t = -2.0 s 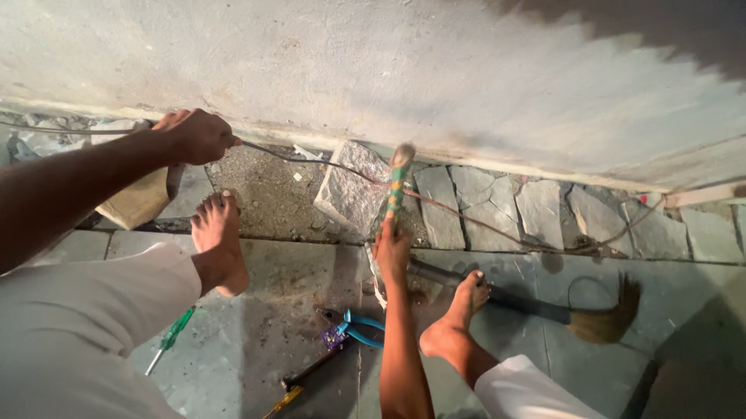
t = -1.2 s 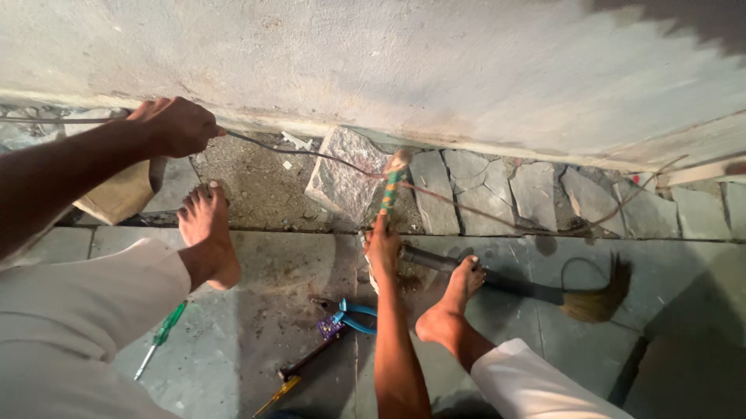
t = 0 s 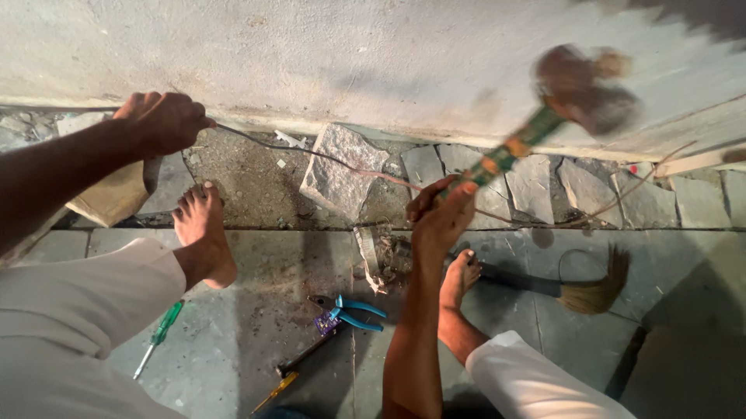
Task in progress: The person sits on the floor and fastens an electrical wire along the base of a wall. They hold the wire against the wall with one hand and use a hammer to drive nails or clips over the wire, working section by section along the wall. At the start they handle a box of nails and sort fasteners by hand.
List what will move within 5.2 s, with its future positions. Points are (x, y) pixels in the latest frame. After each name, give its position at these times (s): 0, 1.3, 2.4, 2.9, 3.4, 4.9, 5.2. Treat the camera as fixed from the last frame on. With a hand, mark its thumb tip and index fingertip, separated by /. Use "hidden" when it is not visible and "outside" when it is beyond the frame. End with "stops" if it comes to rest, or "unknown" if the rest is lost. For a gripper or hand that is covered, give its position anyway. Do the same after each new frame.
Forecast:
hammer with green and orange handle: (534, 130) (473, 180) (360, 190) (447, 141) (382, 170) (519, 108) (404, 166)
long brown electrical wire: (359, 171) (359, 168) (352, 161) (358, 153) (353, 150) (359, 154) (360, 155)
left hand: (201, 125)/(197, 127) (221, 113)/(205, 108) (224, 112)/(215, 99) (238, 119)/(225, 114) (236, 120)/(227, 119) (246, 120)/(217, 124) (247, 121)/(218, 128)
right hand: (472, 195)/(440, 193) (417, 199)/(400, 192) (352, 213)/(347, 231) (421, 194)/(393, 200) (378, 204)/(367, 221) (449, 185)/(427, 193) (380, 200)/(365, 221)

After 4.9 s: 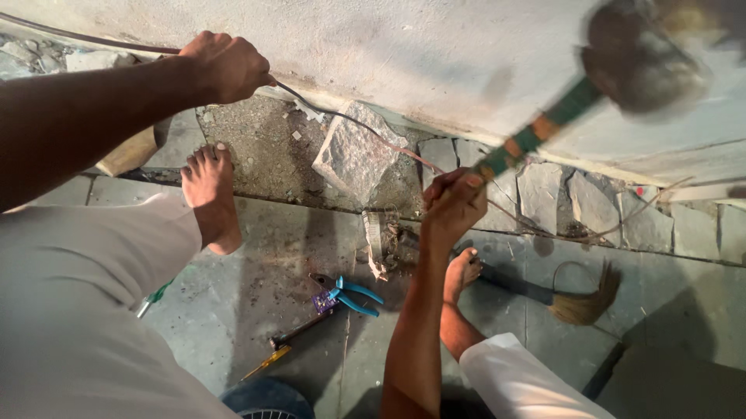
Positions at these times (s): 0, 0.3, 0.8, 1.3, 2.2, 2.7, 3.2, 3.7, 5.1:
hammer with green and orange handle: (559, 114) (423, 155) (440, 122) (416, 155) (383, 167) (562, 117) (402, 163) (563, 126) (393, 172)
left hand: (270, 84)/(238, 83) (270, 85)/(238, 88) (269, 87)/(247, 95) (269, 93)/(249, 93) (268, 99)/(246, 105) (258, 114)/(250, 116) (259, 106)/(253, 110) (268, 115)/(254, 119) (268, 119)/(253, 127)
right hand: (474, 182)/(448, 187) (393, 187)/(374, 206) (419, 176)/(403, 195) (382, 183)/(370, 201) (363, 198)/(363, 207) (501, 177)/(459, 184) (388, 184)/(376, 207) (488, 175)/(466, 175) (372, 200)/(364, 210)

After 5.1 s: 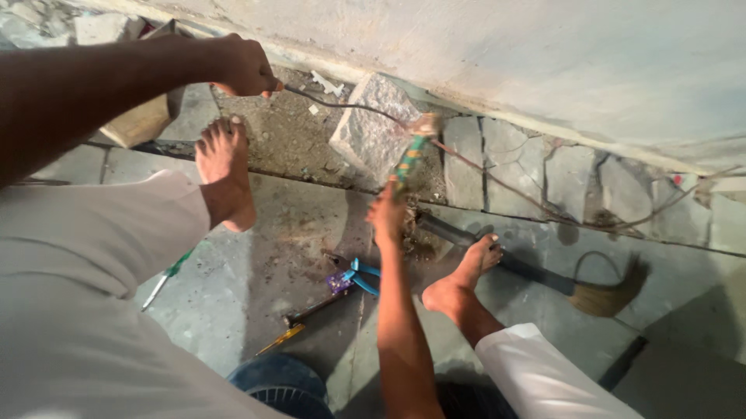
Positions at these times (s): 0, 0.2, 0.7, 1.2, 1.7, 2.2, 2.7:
hammer with green and orange handle: (413, 151) (430, 150) (578, 123) (422, 140) (550, 116) (415, 152) (536, 146)
left hand: (284, 91)/(268, 100) (283, 90)/(267, 100) (281, 84)/(262, 91) (284, 88)/(265, 96) (287, 90)/(266, 99) (284, 86)/(262, 91) (263, 79)/(244, 84)
right hand: (390, 180)/(380, 191) (417, 173)/(403, 191) (493, 165)/(455, 166) (414, 170)/(399, 192) (471, 155)/(455, 162) (404, 173)/(384, 192) (458, 174)/(437, 170)

